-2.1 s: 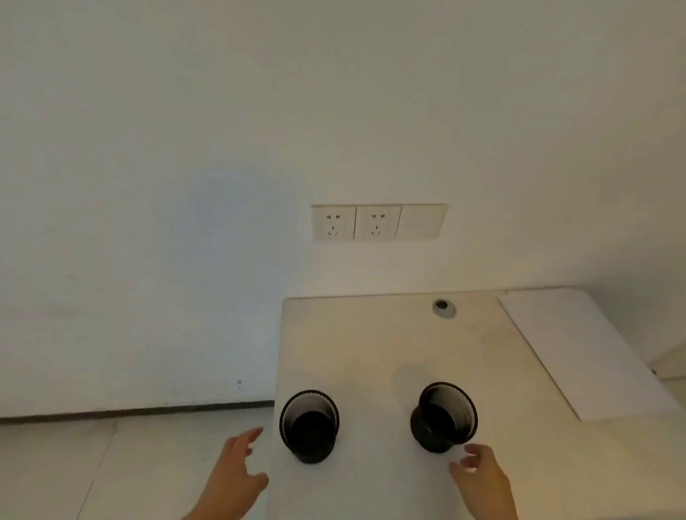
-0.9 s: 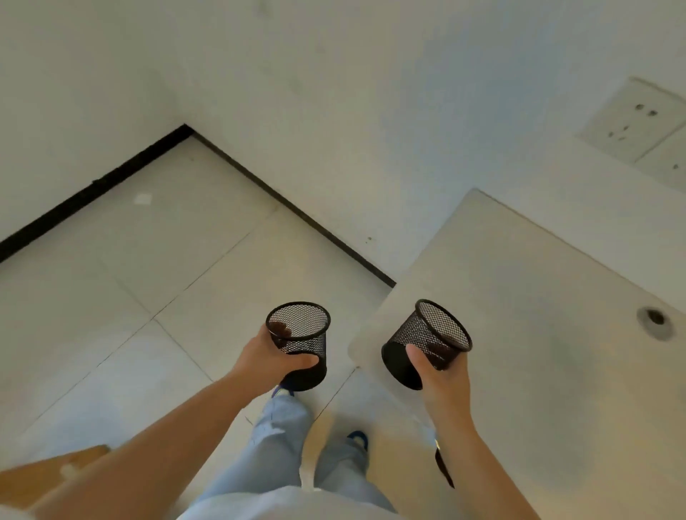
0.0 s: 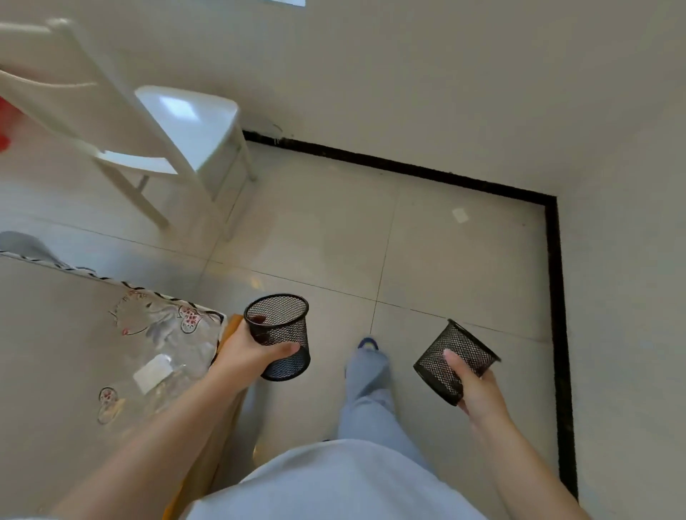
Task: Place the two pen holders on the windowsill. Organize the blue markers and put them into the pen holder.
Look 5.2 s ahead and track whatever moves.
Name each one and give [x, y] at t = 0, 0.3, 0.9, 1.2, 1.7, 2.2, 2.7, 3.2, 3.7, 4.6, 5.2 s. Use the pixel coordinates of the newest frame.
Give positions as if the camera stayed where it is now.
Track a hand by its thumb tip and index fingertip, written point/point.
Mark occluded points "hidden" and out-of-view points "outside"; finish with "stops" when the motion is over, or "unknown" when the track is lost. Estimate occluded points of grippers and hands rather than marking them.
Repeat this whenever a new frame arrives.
black mesh pen holder: [279, 337] [273, 250] [238, 113] [225, 47] outside outside outside outside outside outside outside
black mesh pen holder: [456, 362] [411, 237] [341, 104] [304, 44] outside outside outside outside outside outside outside
left hand: [299, 350]/[271, 324] [293, 250]/[262, 240] [253, 113]/[231, 112] [236, 45]/[216, 44] outside outside outside outside outside outside outside
right hand: [442, 355]/[451, 350] [399, 229]/[406, 229] [328, 96]/[337, 103] [293, 34]/[300, 42] outside outside outside outside outside outside outside

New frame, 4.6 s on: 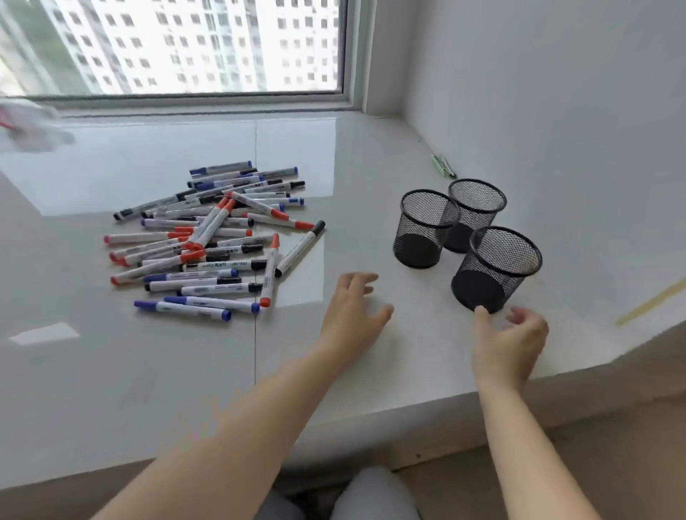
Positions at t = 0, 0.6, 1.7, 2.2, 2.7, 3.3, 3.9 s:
bunch of blue markers: [195, 308] [195, 308] [221, 324] [234, 318] [252, 205] [263, 176] [257, 192]
bunch of blue markers: [192, 277] [192, 277] [206, 278] [186, 262] [126, 209] [157, 205] [171, 196]
left hand: [389, 303]/[377, 275] [142, 331]/[148, 324] [199, 272]/[199, 268] [178, 268]/[177, 275] [129, 216]/[130, 233] [162, 214]/[145, 221] [177, 205]/[171, 219]
right hand: [479, 305]/[508, 309] [263, 321]/[258, 313] [217, 335]/[228, 320] [245, 344]/[245, 331] [248, 212]/[263, 226] [265, 193]/[266, 194] [259, 213]/[269, 207]

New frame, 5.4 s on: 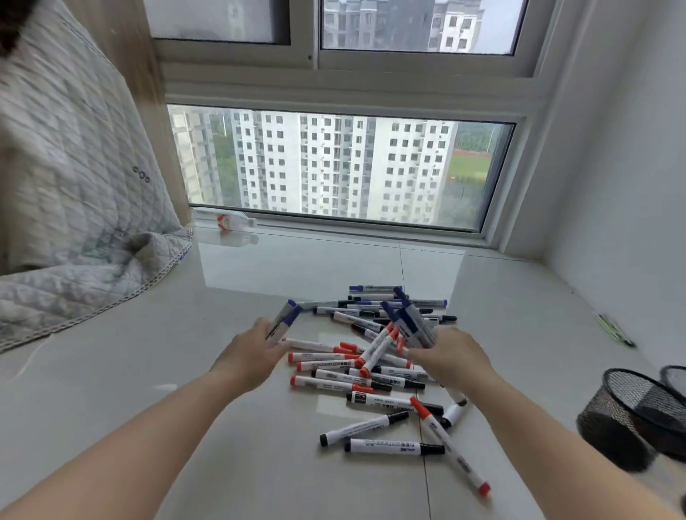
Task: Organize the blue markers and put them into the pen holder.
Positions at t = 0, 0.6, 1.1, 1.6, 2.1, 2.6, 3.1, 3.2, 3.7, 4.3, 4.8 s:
bunch of blue markers: [413, 327] [242, 438] [223, 429] [235, 440] [213, 448] stops
bunch of blue markers: [281, 324] [118, 447] [112, 445] [111, 448] [111, 484] stops
bunch of blue markers: [375, 288] [375, 288] [375, 288] [375, 288] [375, 288] [375, 288] [383, 288] [384, 289] [391, 279] [382, 266] [153, 336]
bunch of blue markers: [423, 303] [423, 303] [423, 303] [423, 303] [423, 303] [423, 303] [415, 301] [415, 301] [421, 302] [446, 276] [302, 414]
left hand: [282, 338]/[271, 344] [139, 442]/[142, 452] [144, 438]/[140, 411] [149, 447]/[142, 414] [208, 367]/[207, 346] [341, 294]/[340, 291] [370, 277]/[370, 276] [375, 279]/[374, 276] [386, 282]/[383, 279] [373, 273]/[368, 274] [154, 349]/[144, 354]
right hand: [403, 350]/[423, 359] [167, 446]/[171, 460] [171, 429]/[211, 388] [189, 429]/[229, 397] [316, 375]/[308, 373] [447, 307]/[438, 309] [415, 293]/[410, 294] [416, 294]/[410, 293] [429, 298]/[427, 296] [446, 281]/[449, 279] [312, 405]/[301, 384]

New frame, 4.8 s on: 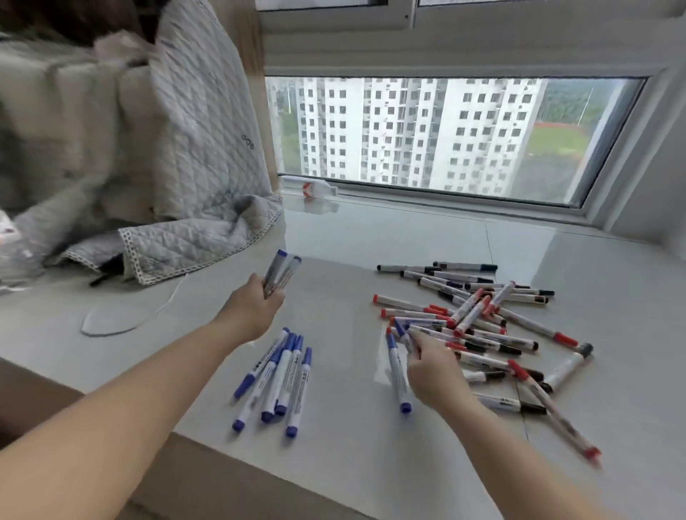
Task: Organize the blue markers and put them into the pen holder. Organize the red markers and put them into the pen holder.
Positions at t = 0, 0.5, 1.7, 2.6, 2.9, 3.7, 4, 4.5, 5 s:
bunch of blue markers: [257, 377] [257, 377] [250, 381] [257, 363] stops
bunch of blue markers: [279, 276] [249, 348] [258, 346] [237, 362] stops
bunch of blue markers: [401, 359] [359, 349] [307, 357] stops
bunch of red markers: [416, 316] [416, 316] [416, 316] [422, 338] [421, 336] [413, 300] [407, 308] [408, 308] [394, 310]
bunch of red markers: [553, 411] [553, 411] [553, 411] [538, 386] [547, 358] [467, 302] [473, 309] [536, 329] [515, 394]
left hand: [280, 287]/[271, 291] [238, 356]/[230, 350] [266, 344]/[259, 323] [436, 345]/[429, 329] [432, 343]/[419, 329] [426, 310]/[408, 291] [421, 309]/[402, 299] [416, 311]/[396, 302] [416, 322]/[400, 311]
right hand: [413, 351]/[399, 333] [363, 364]/[358, 330] [326, 376]/[326, 356] [539, 384]/[550, 395] [550, 364]/[554, 367] [461, 292]/[479, 307] [460, 299]/[473, 313] [514, 319]/[520, 324] [495, 371]/[498, 388]

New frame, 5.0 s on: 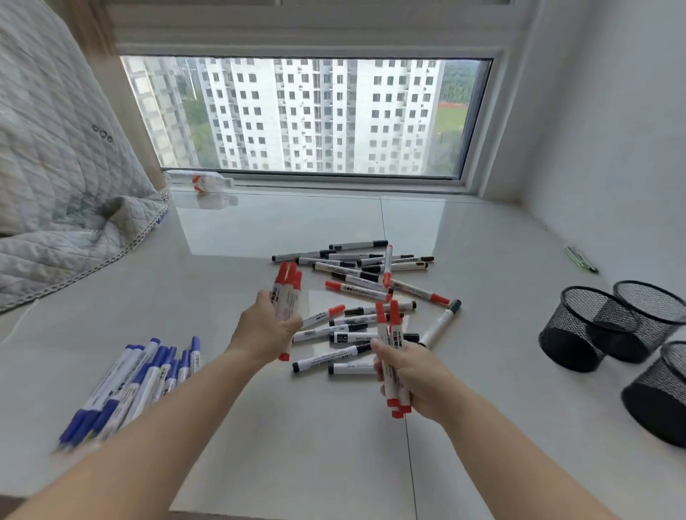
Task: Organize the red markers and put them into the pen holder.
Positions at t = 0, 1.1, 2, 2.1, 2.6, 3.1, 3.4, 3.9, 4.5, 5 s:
bunch of red markers: [286, 300] [313, 416] [312, 424] stops
bunch of red markers: [393, 359] [351, 414] [359, 419] stops
bunch of red markers: [319, 317] [319, 317] [304, 312] [307, 304] [326, 238] [342, 289] [339, 275] [278, 307] [278, 409] [279, 401]
bunch of red markers: [419, 293] [419, 293] [402, 285] [403, 288] [416, 253] [399, 261] [422, 267] [412, 351] [387, 412] [374, 415]
left hand: [298, 310]/[282, 301] [318, 390]/[300, 368] [287, 313]/[280, 315] [290, 301]/[284, 306] [334, 234]/[331, 238] [353, 289]/[343, 283] [343, 275]/[333, 268] [274, 313]/[274, 310] [268, 404]/[269, 405] [279, 378]/[260, 359]
right hand: [368, 343]/[372, 357] [359, 391]/[370, 367] [406, 277]/[407, 276] [398, 280]/[405, 279] [417, 256]/[418, 259] [391, 261]/[396, 267] [407, 250]/[407, 261] [398, 356]/[406, 376] [390, 404]/[389, 388] [367, 419]/[379, 378]

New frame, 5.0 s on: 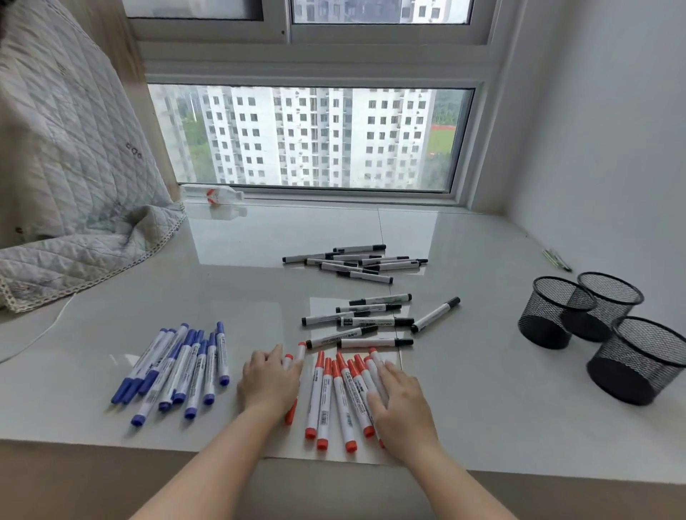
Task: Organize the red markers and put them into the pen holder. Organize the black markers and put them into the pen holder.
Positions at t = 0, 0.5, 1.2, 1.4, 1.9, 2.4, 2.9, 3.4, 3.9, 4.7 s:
bunch of red markers: [324, 402] [298, 408] stops
bunch of red markers: [360, 397] [321, 396] [313, 398] stops
bunch of red markers: [294, 377] [275, 363] [253, 368] [246, 370] stops
bunch of red markers: [377, 381] [338, 365] [351, 380] stops
bunch of black markers: [359, 331] [359, 331] [359, 331] [369, 331] [379, 315] [385, 310] [378, 297] [358, 275] [346, 282] [414, 327]
bunch of black markers: [435, 315] [435, 315] [435, 315] [435, 315] [443, 314] [436, 297] [399, 318] [396, 315] [365, 311] [484, 364]
left hand: [296, 353]/[278, 340] [298, 369]/[284, 343] [321, 337]/[306, 309] [368, 344]/[350, 304] [392, 322]/[373, 293] [381, 300]/[366, 290] [375, 300]/[361, 297] [359, 286]/[354, 294] [347, 294]/[341, 304] [424, 332]/[418, 344]
right hand: [372, 383]/[381, 353] [324, 384]/[344, 351] [392, 362]/[390, 342] [431, 340]/[431, 324] [440, 309]/[441, 308] [434, 307]/[432, 314] [396, 308]/[398, 311] [387, 310]/[386, 319] [353, 307]/[360, 311] [465, 357]/[466, 360]

